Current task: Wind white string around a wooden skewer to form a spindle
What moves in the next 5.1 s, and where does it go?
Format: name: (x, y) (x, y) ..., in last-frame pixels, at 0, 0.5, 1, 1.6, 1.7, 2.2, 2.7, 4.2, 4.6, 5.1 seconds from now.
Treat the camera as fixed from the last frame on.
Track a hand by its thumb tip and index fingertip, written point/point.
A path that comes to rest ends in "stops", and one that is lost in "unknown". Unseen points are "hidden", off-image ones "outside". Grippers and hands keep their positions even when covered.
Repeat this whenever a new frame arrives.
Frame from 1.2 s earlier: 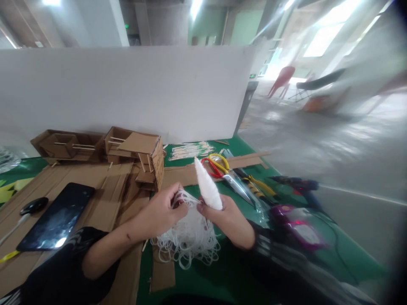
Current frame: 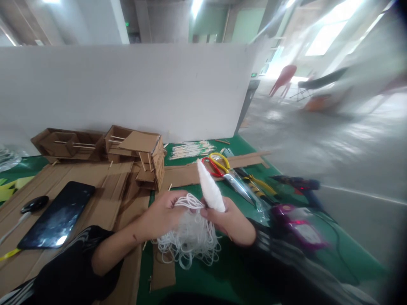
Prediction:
white string spindle on wooden skewer: (211, 188) (230, 189) (209, 226) (193, 209) (195, 212) (181, 198) (148, 163) (196, 162) (186, 172) (179, 183)
tangled pile of white string: (189, 233) (186, 231) (185, 237) (191, 245) (193, 247) (191, 234) (187, 226) (194, 231) stops
left hand: (189, 203)/(194, 210) (176, 193)/(194, 193) (193, 223)/(198, 198) (206, 225)/(201, 203) (207, 227)/(205, 203) (195, 205)/(194, 193) (134, 148)/(146, 151) (184, 195)/(180, 224) (181, 192)/(184, 219) (185, 191)/(184, 177)
right hand: (198, 209)/(202, 209) (224, 204)/(213, 201) (209, 243)/(209, 243) (207, 220)/(187, 214) (208, 213)/(187, 212) (214, 198)/(205, 204) (226, 217)/(222, 227) (228, 178)/(226, 177) (226, 181)/(223, 195) (222, 184)/(226, 211)

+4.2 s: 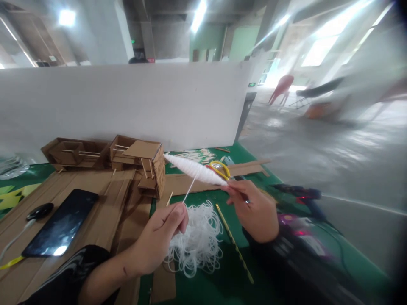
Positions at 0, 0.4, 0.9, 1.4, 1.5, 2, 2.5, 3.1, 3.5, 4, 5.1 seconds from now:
white string spindle on wooden skewer: (196, 171) (186, 180) (180, 191) (177, 193) (178, 194) (177, 190) (180, 186) (181, 190) (184, 184) (178, 193) (177, 194)
left hand: (184, 203)/(180, 232) (181, 200)/(184, 227) (184, 200)/(184, 185) (184, 198)/(186, 189) (183, 197)/(186, 188) (179, 194)/(185, 197) (183, 195)/(186, 198) (192, 206)/(193, 204) (192, 207)/(195, 203) (193, 208)/(194, 202) (187, 205)/(192, 193)
right hand: (227, 187)/(225, 186) (224, 189)/(222, 204) (221, 192)/(225, 220) (220, 196)/(221, 207) (222, 195)/(222, 210) (219, 200)/(219, 205) (218, 202)/(215, 212) (214, 203)/(214, 211) (216, 199)/(214, 213) (213, 202)/(212, 216) (212, 205)/(213, 207)

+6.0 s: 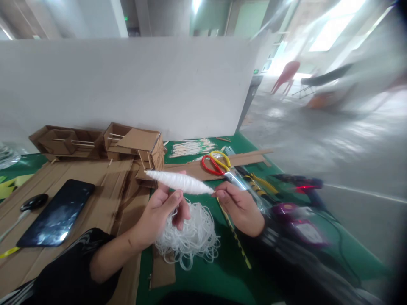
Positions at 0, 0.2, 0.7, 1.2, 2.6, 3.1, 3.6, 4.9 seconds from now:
left hand: (181, 191)/(181, 171) (180, 189)/(180, 171) (180, 190)/(181, 171) (181, 191)/(180, 171) (186, 197)/(187, 175) (189, 203)/(189, 193) (190, 198)/(194, 186) (187, 195)/(186, 176)
right hand: (218, 191)/(214, 198) (216, 194)/(215, 195) (218, 193)/(216, 193) (217, 193)/(214, 190) (217, 193)/(214, 195) (222, 188)/(219, 195) (219, 189)/(216, 203) (218, 195)/(215, 206)

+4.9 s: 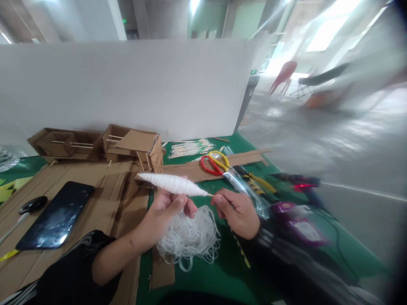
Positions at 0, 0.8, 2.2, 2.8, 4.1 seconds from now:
white string spindle on wooden skewer: (174, 184) (175, 181) (177, 181) (179, 184) (186, 185)
tangled pile of white string: (189, 236) (189, 236) (189, 236) (189, 236) (181, 228)
left hand: (186, 195)/(184, 176) (184, 193)/(186, 193) (181, 190)/(181, 191) (183, 192)/(184, 189) (179, 188)/(183, 176)
right hand: (216, 194)/(214, 206) (217, 195)/(215, 204) (219, 194)/(215, 194) (222, 190)/(220, 193) (224, 193)/(221, 192)

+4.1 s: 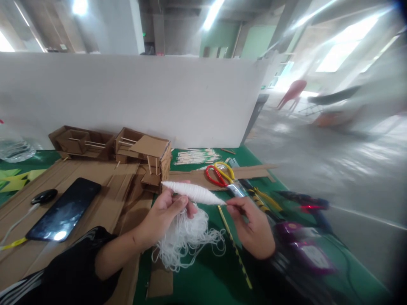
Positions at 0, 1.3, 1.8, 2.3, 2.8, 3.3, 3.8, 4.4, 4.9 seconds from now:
white string spindle on wooden skewer: (193, 193) (207, 204) (208, 209) (209, 211) (215, 204) (216, 204) (214, 207) (219, 202) (219, 202)
tangled pile of white string: (186, 236) (196, 241) (191, 249) (191, 253) (191, 239) (192, 236) (195, 244) (194, 240) (198, 238)
left hand: (186, 196)/(190, 184) (202, 226)/(201, 207) (203, 229)/(200, 221) (200, 246)/(198, 229) (193, 218)/(185, 224) (184, 204)/(197, 203) (204, 231)/(197, 226) (186, 208)/(181, 212) (194, 228)/(194, 217)
right hand: (230, 205)/(227, 204) (212, 219)/(214, 209) (199, 234)/(200, 223) (206, 231)/(204, 228) (210, 222)/(214, 222) (208, 222)/(212, 222) (205, 224)/(206, 223) (207, 218)/(212, 221) (208, 219)/(212, 222)

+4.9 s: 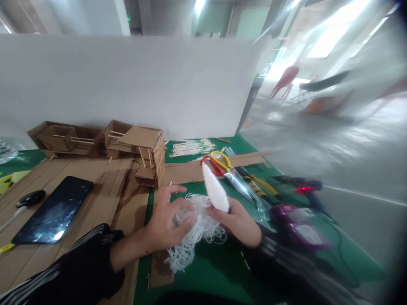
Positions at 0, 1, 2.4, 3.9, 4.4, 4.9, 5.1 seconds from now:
white string spindle on wooden skewer: (216, 190) (210, 188) (231, 176) (275, 153) (251, 150) (262, 151) (256, 154)
tangled pile of white string: (196, 227) (200, 225) (211, 226) (225, 225) (229, 230) (202, 214) (201, 214)
left hand: (192, 218)/(191, 207) (192, 223)/(197, 219) (205, 251)/(202, 225) (202, 239)/(198, 223) (217, 209)/(215, 205) (199, 193)/(194, 200) (193, 193)/(190, 194)
right hand: (205, 208)/(210, 210) (207, 204)/(211, 208) (224, 196)/(221, 195) (260, 177)/(251, 174) (240, 181)/(232, 175) (248, 178)/(240, 175) (243, 182)/(235, 178)

